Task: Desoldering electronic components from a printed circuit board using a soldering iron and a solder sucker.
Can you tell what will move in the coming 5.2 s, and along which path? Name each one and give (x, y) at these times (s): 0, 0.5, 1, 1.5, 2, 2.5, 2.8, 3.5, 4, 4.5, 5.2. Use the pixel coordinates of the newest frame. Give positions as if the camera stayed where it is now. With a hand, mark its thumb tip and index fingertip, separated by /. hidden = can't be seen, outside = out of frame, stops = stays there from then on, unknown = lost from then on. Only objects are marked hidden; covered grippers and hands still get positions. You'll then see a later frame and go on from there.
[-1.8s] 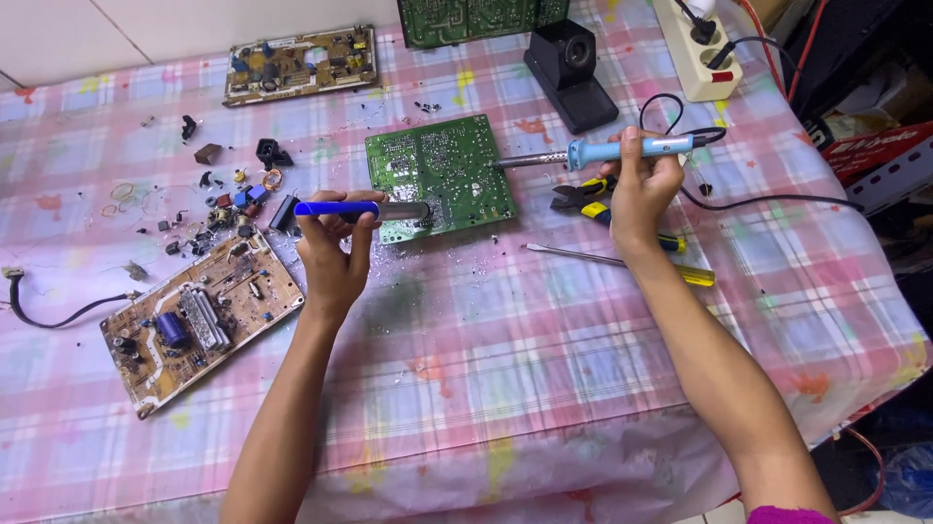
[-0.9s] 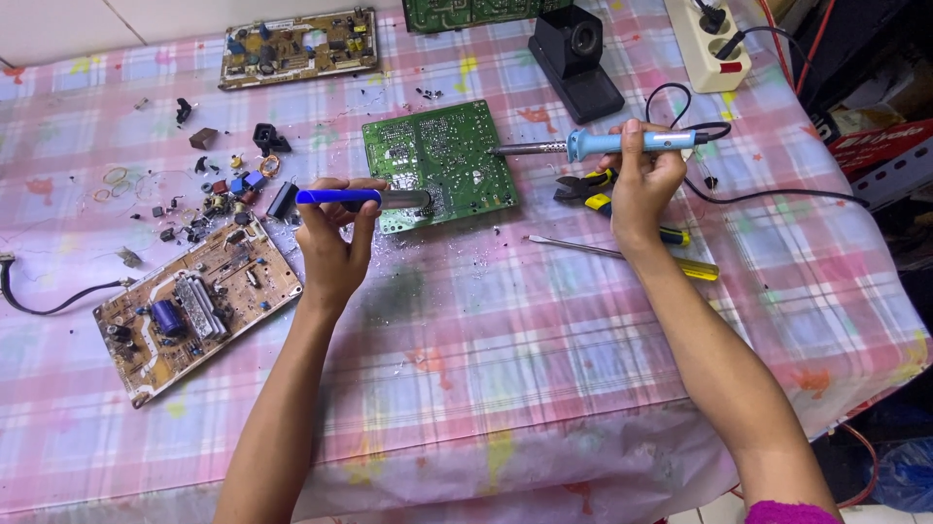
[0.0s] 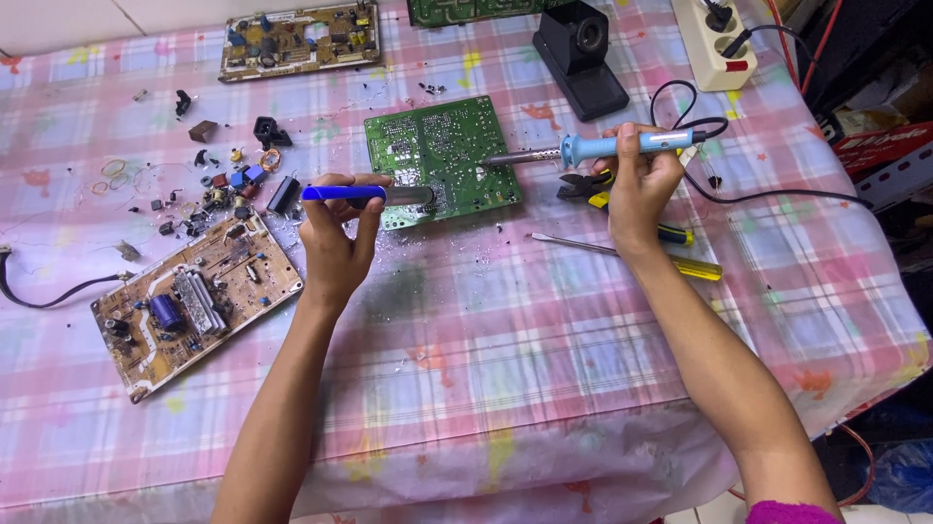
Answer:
light blue soldering iron: (589, 148) (590, 147) (594, 147) (592, 139) (597, 139) (591, 142) (594, 139) (592, 141) (591, 144) (595, 143) (633, 125)
blue and silver solder sucker: (369, 194) (370, 193) (387, 206) (382, 151) (412, 151) (416, 160) (416, 161) (414, 160) (420, 162) (421, 161) (455, 126)
left hand: (377, 198)/(350, 181) (378, 198)/(350, 182) (400, 208)/(378, 188) (405, 148)/(381, 126) (430, 148)/(408, 131) (437, 161)/(416, 144) (435, 162)/(416, 145) (433, 160)/(414, 144) (436, 163)/(418, 145) (444, 164)/(425, 146) (484, 141)/(467, 118)
right hand: (628, 125)/(616, 132) (627, 124)/(617, 131) (625, 123)/(617, 131) (618, 120)/(616, 125) (621, 125)/(617, 122) (619, 126)/(613, 126) (621, 124)/(615, 125) (621, 124)/(613, 127) (619, 127)/(611, 136) (625, 127)/(617, 136) (667, 110)/(655, 117)

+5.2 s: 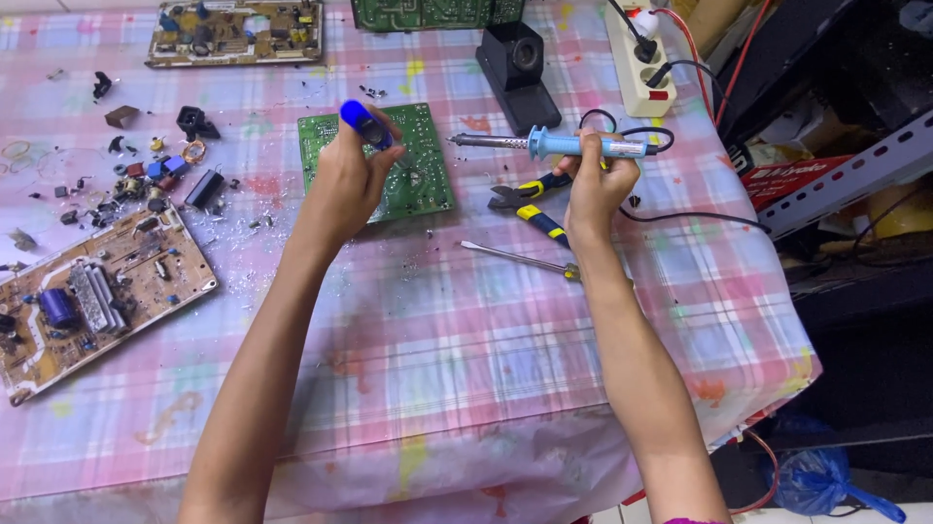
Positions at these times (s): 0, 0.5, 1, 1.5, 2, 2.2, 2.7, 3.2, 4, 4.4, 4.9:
light blue soldering iron: (555, 143) (557, 144) (548, 143) (516, 160) (520, 160) (515, 159) (521, 158) (515, 154) (508, 164) stops
blue and silver solder sucker: (373, 131) (361, 134) (363, 111) (326, 166) (321, 167) stops
left hand: (403, 148)/(385, 124) (388, 141)/(370, 118) (384, 117)/(368, 98) (347, 164)/(327, 148) (342, 166)/(321, 149) (343, 167)/(322, 150) (342, 169)/(321, 152) stops
right hand: (585, 131)/(575, 137) (586, 129)/(576, 131) (580, 130)/(569, 142) (542, 142)/(536, 148) (547, 142)/(540, 150) (542, 140)/(535, 153) (543, 141)/(537, 150) (539, 136)/(532, 164) (535, 143)/(530, 153) stops

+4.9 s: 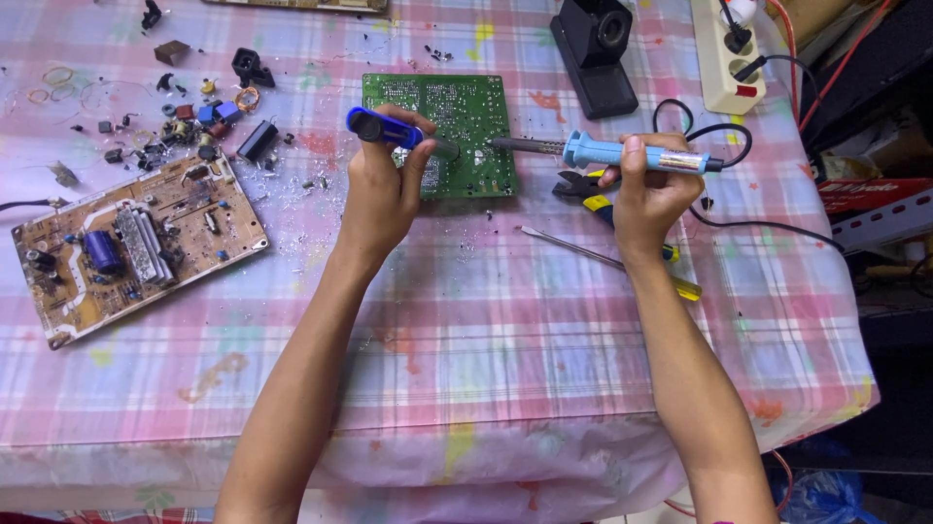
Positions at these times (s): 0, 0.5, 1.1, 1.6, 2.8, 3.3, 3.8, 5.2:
light blue soldering iron: (596, 151) (595, 151) (576, 172) (515, 214) (513, 214) (589, 160) (576, 187) (599, 153)
blue and silver solder sucker: (401, 135) (400, 133) (374, 140) (380, 143) (405, 135) (435, 151) (451, 163) (435, 152)
left hand: (429, 141)/(410, 116) (427, 139)/(408, 114) (406, 133)/(388, 118) (406, 148)/(412, 165) (437, 152)/(417, 105) (460, 159)/(445, 143) (471, 168)/(466, 150) (457, 158)/(449, 139)
right hand: (634, 135)/(624, 143) (633, 136)/(624, 148) (597, 164)/(594, 166) (509, 229)/(511, 229) (508, 237)/(514, 231) (623, 148)/(614, 158) (576, 182)/(577, 182) (626, 146)/(618, 147)

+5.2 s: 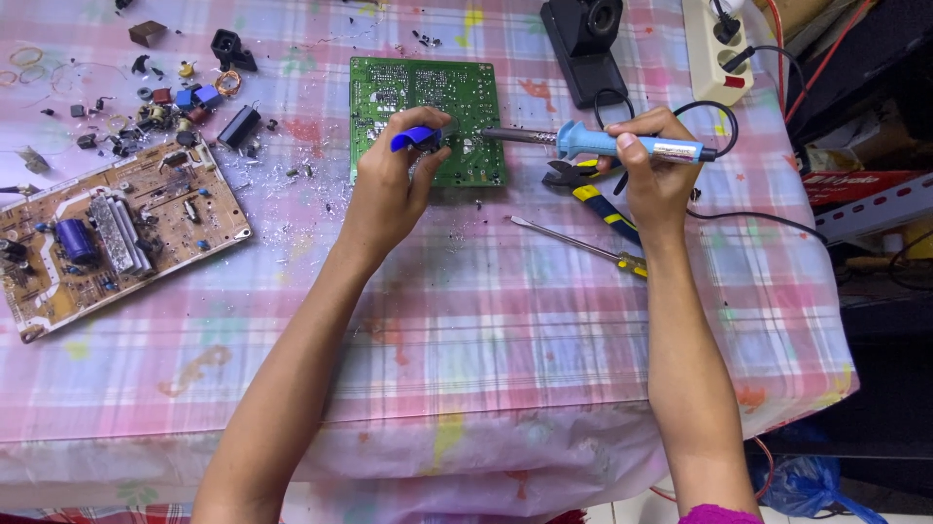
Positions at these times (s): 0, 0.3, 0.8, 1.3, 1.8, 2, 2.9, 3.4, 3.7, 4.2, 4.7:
light blue soldering iron: (589, 141) (586, 142) (577, 133) (529, 48) (512, 25) (512, 31) (512, 33) (599, 101) (608, 132) (640, 123) (606, 129)
blue and silver solder sucker: (423, 138) (424, 138) (421, 137) (410, 129) (402, 124) (405, 128) (415, 138) (419, 139) (429, 139) (470, 66) (379, 142)
left hand: (445, 145)/(436, 125) (444, 146)/(436, 124) (444, 147)/(437, 126) (432, 143)/(422, 117) (422, 139)/(411, 114) (428, 141)/(417, 113) (436, 149)/(425, 123) (440, 151)/(428, 126) (445, 150)/(436, 124) (488, 86)/(481, 60) (400, 152)/(389, 127)
right hand: (616, 134)/(608, 136) (610, 135)/(603, 136) (608, 112)/(595, 120) (540, 15)/(538, 30) outside/(515, 5) (502, 3)/(514, 2) (513, 1)/(513, 15) (624, 75)/(623, 84) (634, 106)/(631, 121) (676, 110)/(664, 120) (642, 113)/(631, 125)

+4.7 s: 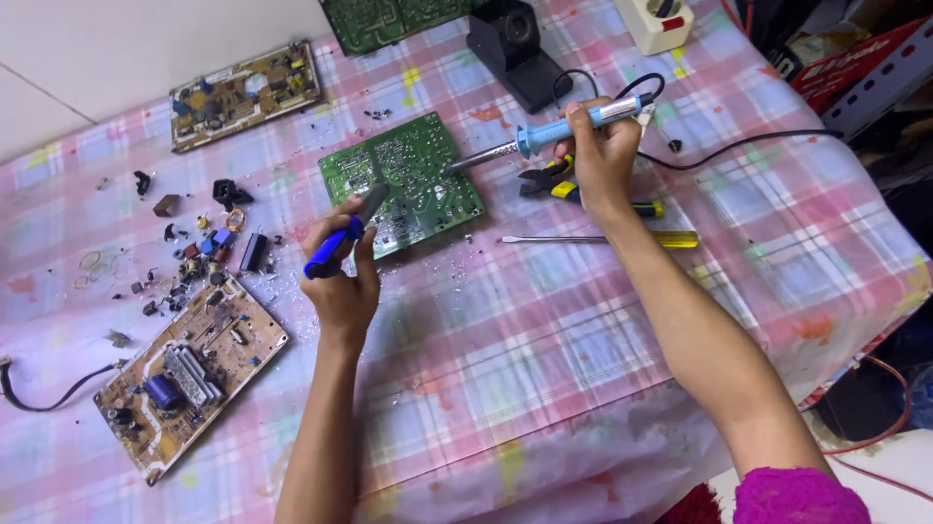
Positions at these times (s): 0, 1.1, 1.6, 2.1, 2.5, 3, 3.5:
light blue soldering iron: (548, 132) (541, 138) (539, 140) (527, 147) (469, 105) (398, 102) (415, 91)
blue and silver solder sucker: (347, 234) (373, 245) (373, 244) (374, 244) (372, 247) (300, 248) (286, 277)
left hand: (368, 233)/(349, 219) (394, 243)/(381, 228) (393, 242)/(380, 226) (394, 242)/(382, 226) (392, 240)/(379, 226) (306, 229)/(304, 229) (183, 276)/(274, 283)
right hand: (573, 105)/(570, 119) (565, 106)/(561, 124) (565, 107)/(561, 124) (548, 114)/(551, 133) (460, 83)/(466, 104) (392, 100)/(388, 83) (402, 86)/(397, 82)

